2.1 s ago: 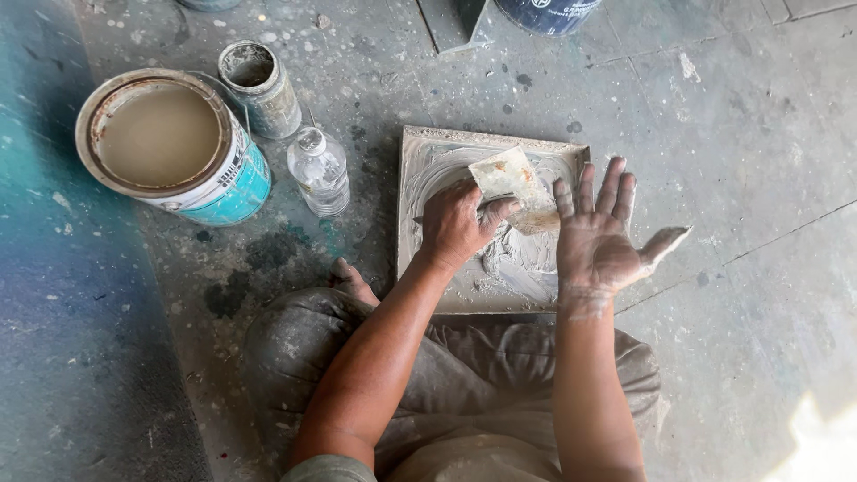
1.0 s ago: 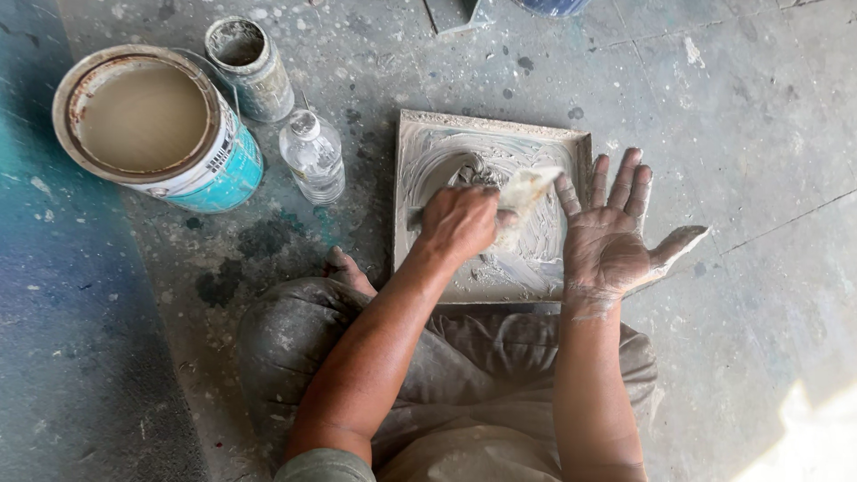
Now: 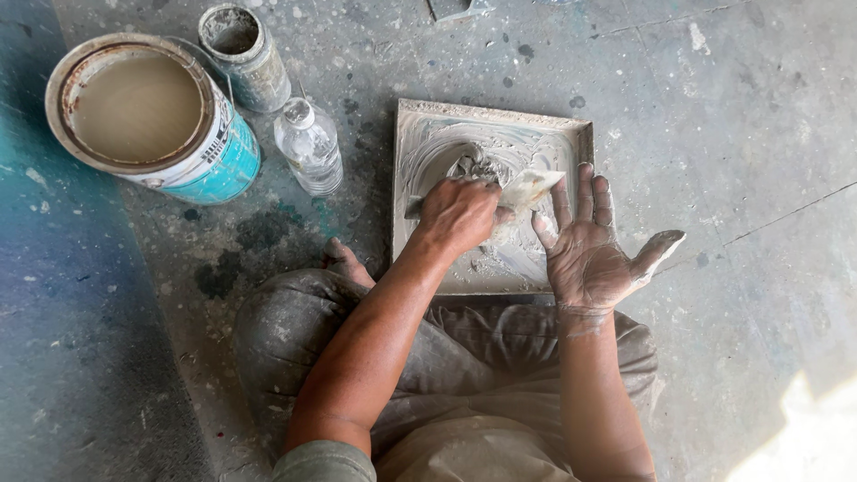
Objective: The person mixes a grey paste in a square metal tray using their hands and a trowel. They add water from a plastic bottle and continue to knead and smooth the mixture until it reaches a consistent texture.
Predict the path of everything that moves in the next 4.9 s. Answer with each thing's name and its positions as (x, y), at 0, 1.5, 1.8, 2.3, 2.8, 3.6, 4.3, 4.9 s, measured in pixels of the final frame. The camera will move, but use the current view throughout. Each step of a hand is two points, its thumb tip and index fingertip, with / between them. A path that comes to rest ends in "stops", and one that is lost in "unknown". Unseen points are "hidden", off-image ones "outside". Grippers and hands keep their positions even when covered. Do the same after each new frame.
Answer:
wide-bladed trowel: (522, 198) (535, 219) (536, 232) (521, 194) (532, 194) (517, 168) (538, 207) (535, 202)
left hand: (510, 216)/(486, 205) (531, 231)/(520, 211) (520, 237)/(513, 224) (511, 209)/(492, 201) (531, 210)/(502, 203) (514, 181)/(494, 171) (534, 221)/(513, 211) (530, 216)/(523, 203)
right hand: (685, 236)/(599, 175) (715, 246)/(632, 174) (700, 243)/(615, 176) (679, 252)/(594, 189) (671, 244)/(598, 192) (660, 266)/(588, 208) (648, 258)/(571, 204) (655, 269)/(580, 208)

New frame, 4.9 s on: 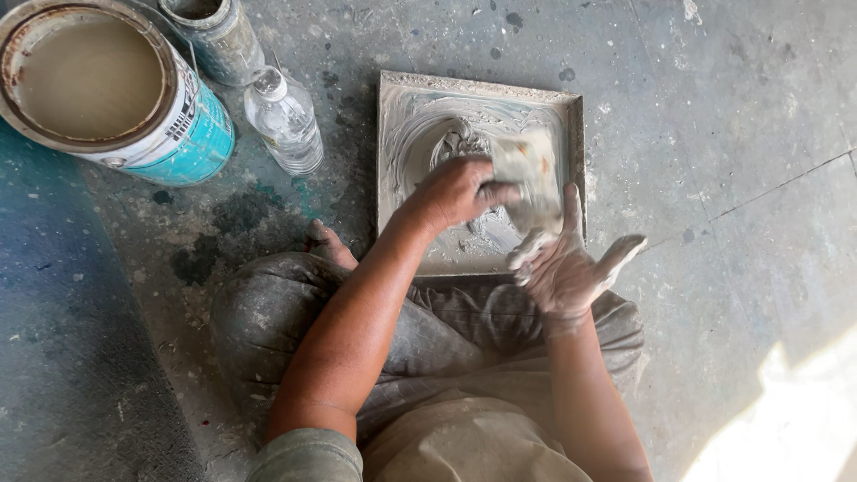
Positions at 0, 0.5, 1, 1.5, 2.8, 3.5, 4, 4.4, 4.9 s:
wide-bladed trowel: (524, 178) (511, 152) (521, 190) (528, 199) (527, 190) (517, 187) (503, 183) (504, 199) (511, 206)
left hand: (518, 193)/(511, 180) (509, 168)/(502, 153) (514, 201)/(495, 188) (513, 210)/(503, 196) (510, 198)/(503, 191) (487, 195)/(481, 196) (470, 188)/(466, 196) (470, 198)/(463, 204) (475, 207)/(464, 213)
right hand: (644, 245)/(569, 184) (612, 245)/(552, 195) (507, 252)/(493, 225) (521, 258)/(539, 209) (537, 225)/(541, 207) (555, 228)/(541, 195) (555, 246)/(527, 197) (558, 227)/(537, 185) (568, 210)/(570, 187)

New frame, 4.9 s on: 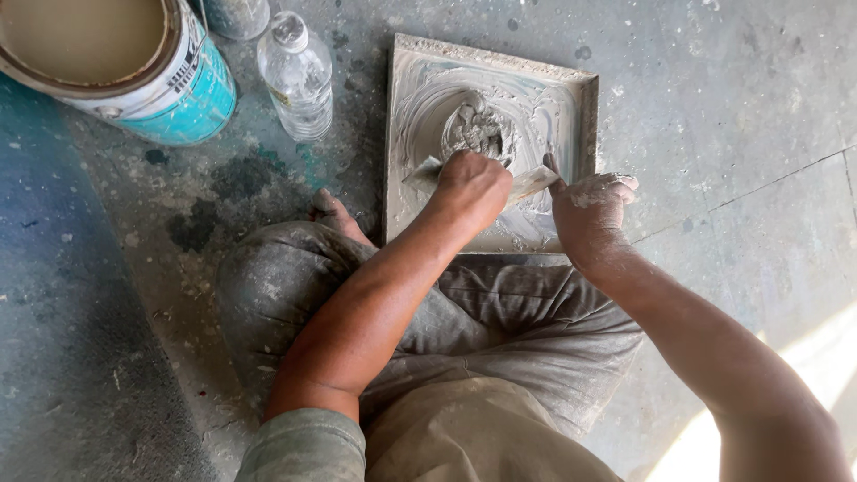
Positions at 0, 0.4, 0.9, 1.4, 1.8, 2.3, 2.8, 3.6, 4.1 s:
wide-bladed trowel: (521, 186) (507, 172) (538, 171) (527, 158) (538, 183) (514, 160) (535, 185) (516, 181) (531, 202)
left hand: (483, 186)/(472, 191) (473, 187)/(460, 185) (518, 176)/(507, 170) (510, 165)/(494, 164) (513, 184)/(506, 182) (485, 165)/(477, 170) (508, 181)/(502, 182) (490, 186)/(478, 186) (493, 199)/(478, 201)
right hand: (576, 193)/(580, 169) (570, 211)/(538, 168) (511, 251)/(512, 221) (492, 258)/(496, 227) (507, 251)/(520, 238) (491, 258)/(500, 242) (526, 234)/(526, 231) (555, 238)/(559, 230) (576, 235)/(574, 204)

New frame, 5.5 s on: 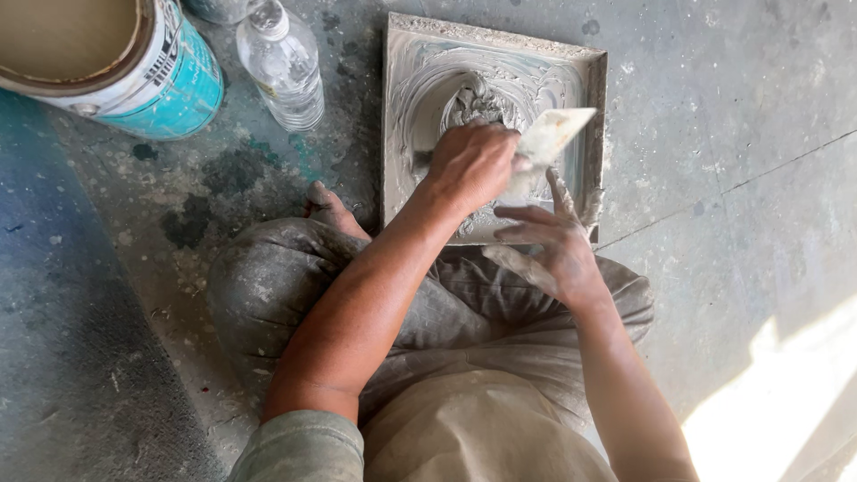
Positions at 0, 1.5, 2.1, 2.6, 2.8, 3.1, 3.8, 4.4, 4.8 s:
wide-bladed trowel: (533, 151) (537, 176) (525, 161) (525, 177) (511, 161) (514, 134) (533, 157) (528, 138) (562, 186)
left hand: (521, 152)/(511, 150) (503, 179)/(491, 182) (486, 163)/(477, 166) (481, 188)/(468, 182) (470, 174)/(457, 169) (483, 143)/(476, 146) (510, 163)/(499, 159) (521, 151)/(492, 147) (557, 199)/(541, 180)
right hand: (498, 254)/(497, 238) (553, 238)/(557, 235) (569, 242)/(573, 241) (571, 242)/(571, 230) (565, 239)/(559, 233) (518, 275)/(511, 253) (494, 263)/(502, 235) (656, 220)/(649, 147) (785, 216)/(723, 117)

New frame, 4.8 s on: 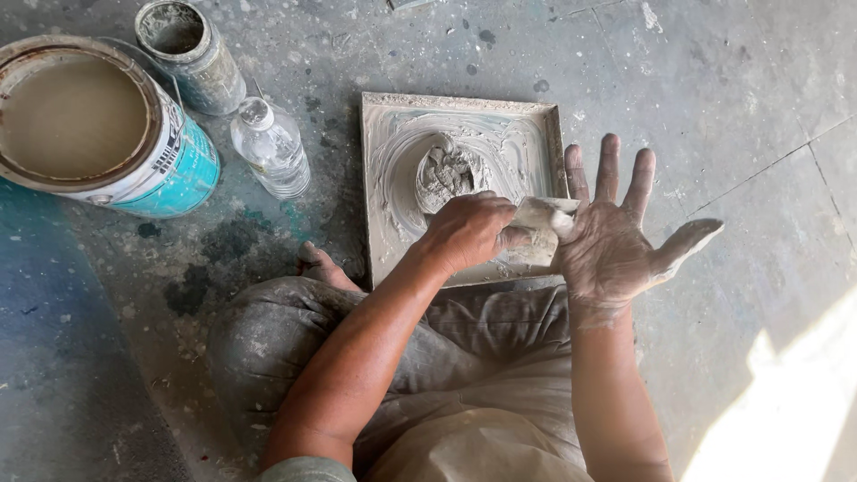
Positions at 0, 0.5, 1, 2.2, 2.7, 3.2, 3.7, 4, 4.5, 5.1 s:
wide-bladed trowel: (530, 226) (510, 187) (520, 211) (513, 210) (509, 211) (493, 196) (498, 206) (495, 203) (485, 212) (469, 199)
left hand: (527, 238)/(511, 223) (505, 196)/(488, 192) (514, 224)/(487, 211) (501, 225)/(483, 211) (484, 220)/(474, 218) (474, 211)/(460, 212) (472, 211)/(467, 209) (474, 209)/(462, 205) (458, 208)/(449, 216) (439, 198)/(435, 209)
right hand: (718, 235)/(649, 157) (708, 254)/(635, 180) (489, 303)/(484, 277) (476, 307)/(474, 277) (479, 313)/(486, 289) (500, 313)/(518, 303) (511, 283)/(522, 279) (522, 281)/(535, 283) (553, 257)/(568, 267) (519, 287)/(523, 275)

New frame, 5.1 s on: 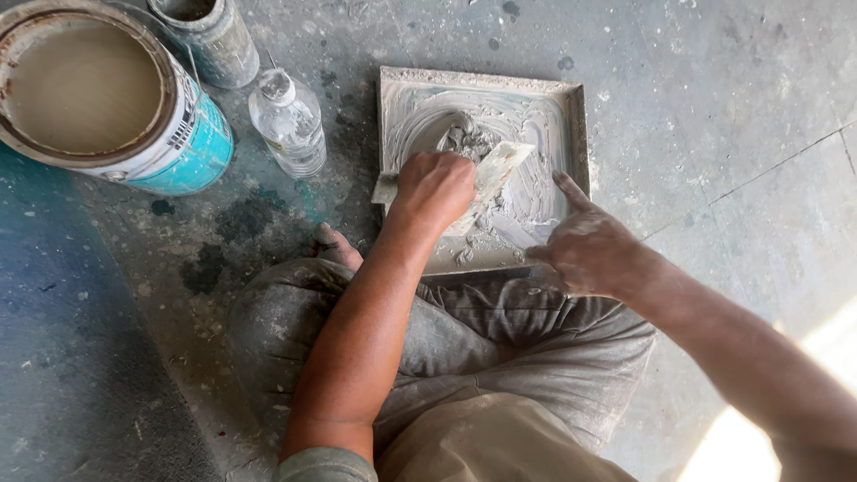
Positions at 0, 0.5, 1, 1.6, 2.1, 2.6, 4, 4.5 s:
wide-bladed trowel: (487, 181) (526, 183) (507, 175) (482, 185) (494, 176) (494, 166) (513, 178) (520, 209)
left hand: (457, 179)/(452, 190) (518, 196)/(491, 186) (500, 185)/(477, 184) (488, 191)/(449, 185) (493, 187)/(466, 176) (494, 177)/(469, 171) (501, 193)/(484, 189) (519, 217)/(487, 217)
right hand: (537, 273)/(541, 260) (518, 288)/(523, 278) (520, 283)/(521, 277) (544, 224)/(505, 200) (541, 223)/(541, 171) (530, 265)/(524, 200) (529, 202)/(567, 159) (560, 186)/(597, 121)

